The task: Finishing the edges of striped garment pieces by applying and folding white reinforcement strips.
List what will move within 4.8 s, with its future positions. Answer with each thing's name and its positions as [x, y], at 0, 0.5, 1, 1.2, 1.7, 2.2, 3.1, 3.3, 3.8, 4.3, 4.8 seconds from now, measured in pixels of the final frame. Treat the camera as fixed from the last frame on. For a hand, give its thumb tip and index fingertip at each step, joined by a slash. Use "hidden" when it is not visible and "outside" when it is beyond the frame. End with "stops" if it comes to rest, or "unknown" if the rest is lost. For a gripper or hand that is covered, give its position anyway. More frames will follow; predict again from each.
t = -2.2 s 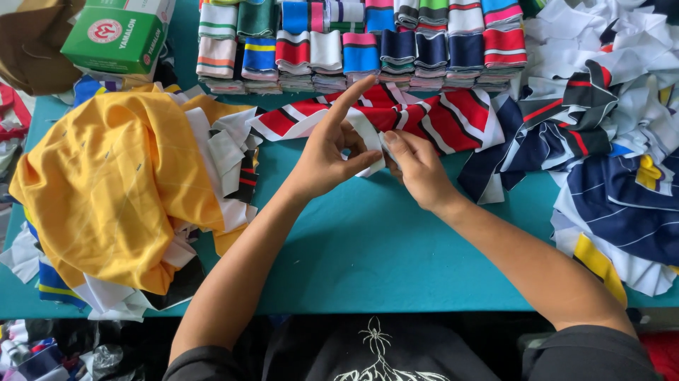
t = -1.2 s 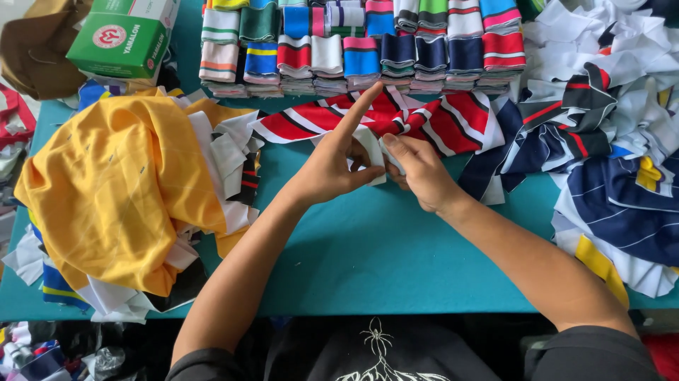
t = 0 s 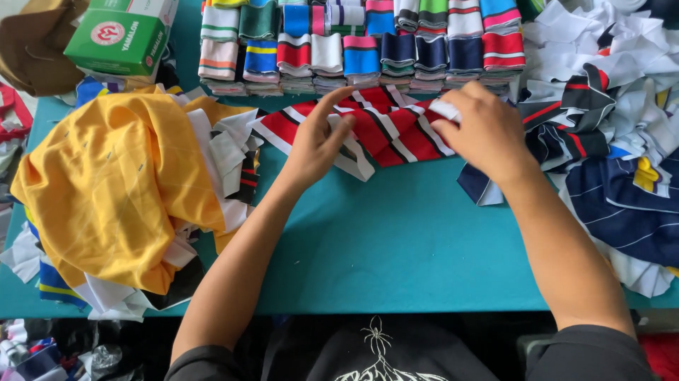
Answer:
red, white and black striped fabric piece: [387, 129] [417, 111] [399, 143] [400, 141] [444, 124] [428, 152] [421, 122] [448, 116] [416, 98] [434, 113] [435, 170]
white-wrapped thread snips: [445, 110] [524, 97] [445, 134] [443, 130] [553, 83] [481, 105] [465, 124] [525, 79] [442, 125] [553, 89] [466, 121]
left hand: [354, 125]/[351, 87] [353, 88]/[339, 53] [371, 139]/[379, 117] [371, 141]/[383, 123] [353, 96]/[360, 69] [363, 119]/[365, 89] [351, 103]/[354, 70] [362, 127]/[361, 91] [370, 125]/[361, 74] [374, 113]/[364, 75] [406, 145]/[396, 137]
right hand: [438, 125]/[442, 107] [495, 123]/[501, 114] [429, 144]/[438, 127] [430, 142]/[439, 130] [505, 110]/[531, 82] [450, 122]/[466, 112] [465, 136]/[462, 134] [503, 87]/[496, 75] [433, 134]/[437, 120] [533, 88]/[514, 79] [458, 130]/[464, 127]

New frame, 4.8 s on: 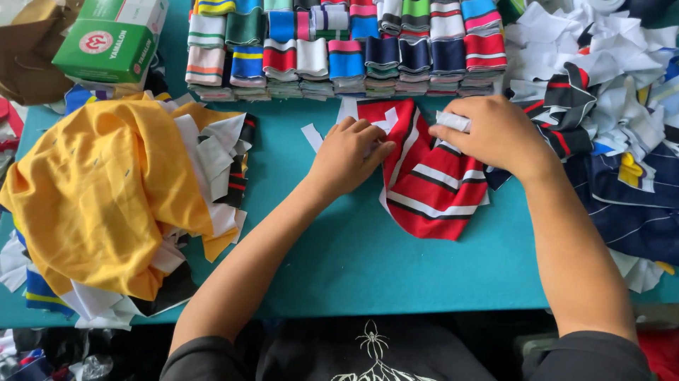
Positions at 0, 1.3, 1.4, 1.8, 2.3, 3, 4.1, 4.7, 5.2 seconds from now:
red, white and black striped fabric piece: [424, 171] [411, 169] [410, 154] [406, 158] [409, 156] [418, 146] [423, 135] stops
white-wrapped thread snips: [453, 122] [442, 123] [470, 100] [434, 125] [431, 119] [393, 149] [392, 158] [397, 153] [399, 153]
left hand: [395, 147]/[385, 140] [368, 138]/[351, 137] [354, 98]/[351, 107] [358, 135]/[340, 141] [365, 133]/[354, 93] [357, 138]/[353, 86] [374, 135]/[352, 75] [385, 149]/[360, 79] [387, 149]/[360, 78]
right hand: [445, 131]/[451, 128] [428, 138]/[427, 126] [433, 109]/[446, 111] [424, 139]/[428, 123] [420, 126]/[429, 121] [387, 137]/[392, 161] [393, 142]/[387, 167] [394, 137]/[398, 164] [397, 137]/[400, 166]

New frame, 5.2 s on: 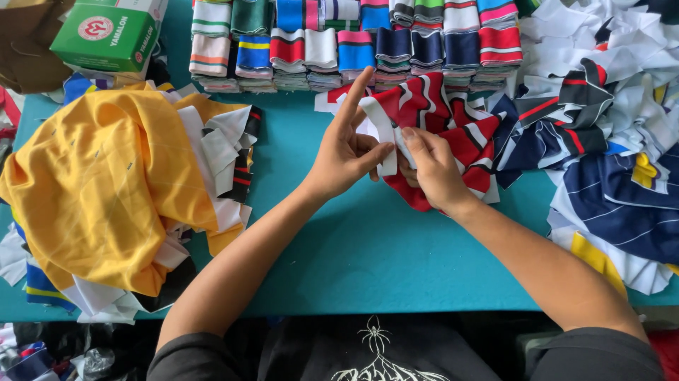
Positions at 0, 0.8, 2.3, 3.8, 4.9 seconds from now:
left hand: [393, 144]/[366, 70] [397, 153]/[371, 72] [388, 141]/[374, 77] [398, 160]/[385, 80] [403, 174]/[393, 83]

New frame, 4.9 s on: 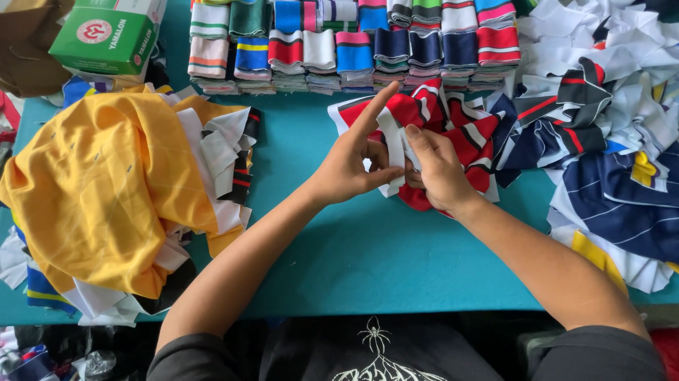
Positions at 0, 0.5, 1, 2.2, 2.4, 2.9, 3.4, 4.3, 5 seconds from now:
left hand: [404, 174]/[393, 84] [403, 165]/[387, 81] [388, 142]/[375, 78] [404, 161]/[384, 73] [401, 160]/[381, 76] [400, 166]/[384, 81] [398, 165]/[382, 76] [402, 180]/[397, 88] [402, 183]/[399, 86]

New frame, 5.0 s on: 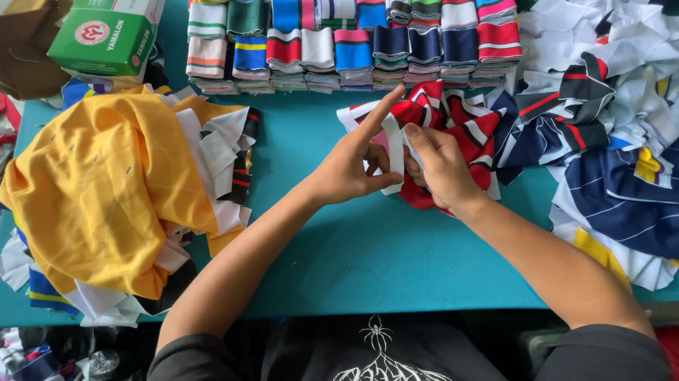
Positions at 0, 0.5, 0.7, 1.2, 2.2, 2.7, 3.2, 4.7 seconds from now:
red, white and black striped fabric piece: [433, 127] [414, 153] [415, 149] [412, 157] [404, 156] [392, 179] [396, 165] [417, 166]
white-wrapped thread snips: [413, 150] [443, 111] [445, 115] [510, 159] [462, 113] [454, 126] [462, 119] [489, 111]
left hand: [402, 182]/[398, 84] [381, 138]/[370, 77] [348, 97]/[357, 76] [339, 147]/[336, 107] [320, 122]/[341, 106] [321, 163]/[339, 159] [312, 172]/[343, 170] [325, 110]/[332, 102]
right hand: [409, 125]/[405, 158] [414, 117]/[430, 108] [437, 121]/[441, 112] [488, 180]/[485, 162] [443, 124]/[454, 108] [430, 140]/[436, 119] [441, 128]/[433, 112] [473, 125]/[469, 118]

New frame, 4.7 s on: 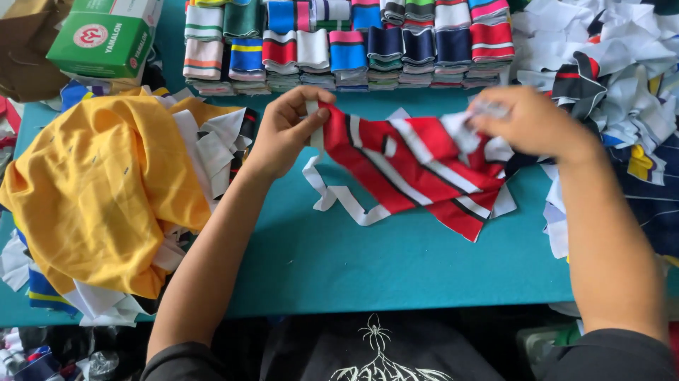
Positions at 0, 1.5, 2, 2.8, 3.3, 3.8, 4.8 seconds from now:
red, white and black striped fabric piece: [416, 165] [454, 149] [451, 146] stops
white-wrapped thread snips: [488, 110] [400, 113] [392, 145] stops
left hand: [324, 110]/[331, 102] [368, 122]/[374, 106] [366, 132]/[366, 92] [377, 140]/[373, 80] [383, 145]/[374, 78] [374, 132]/[364, 81] [384, 143]/[372, 82]
right hand: [472, 123]/[468, 117] [403, 109]/[388, 125] [398, 135]/[383, 134] [394, 132]/[382, 150] [390, 131]/[382, 151] [392, 134]/[382, 149] [388, 135]/[391, 155]

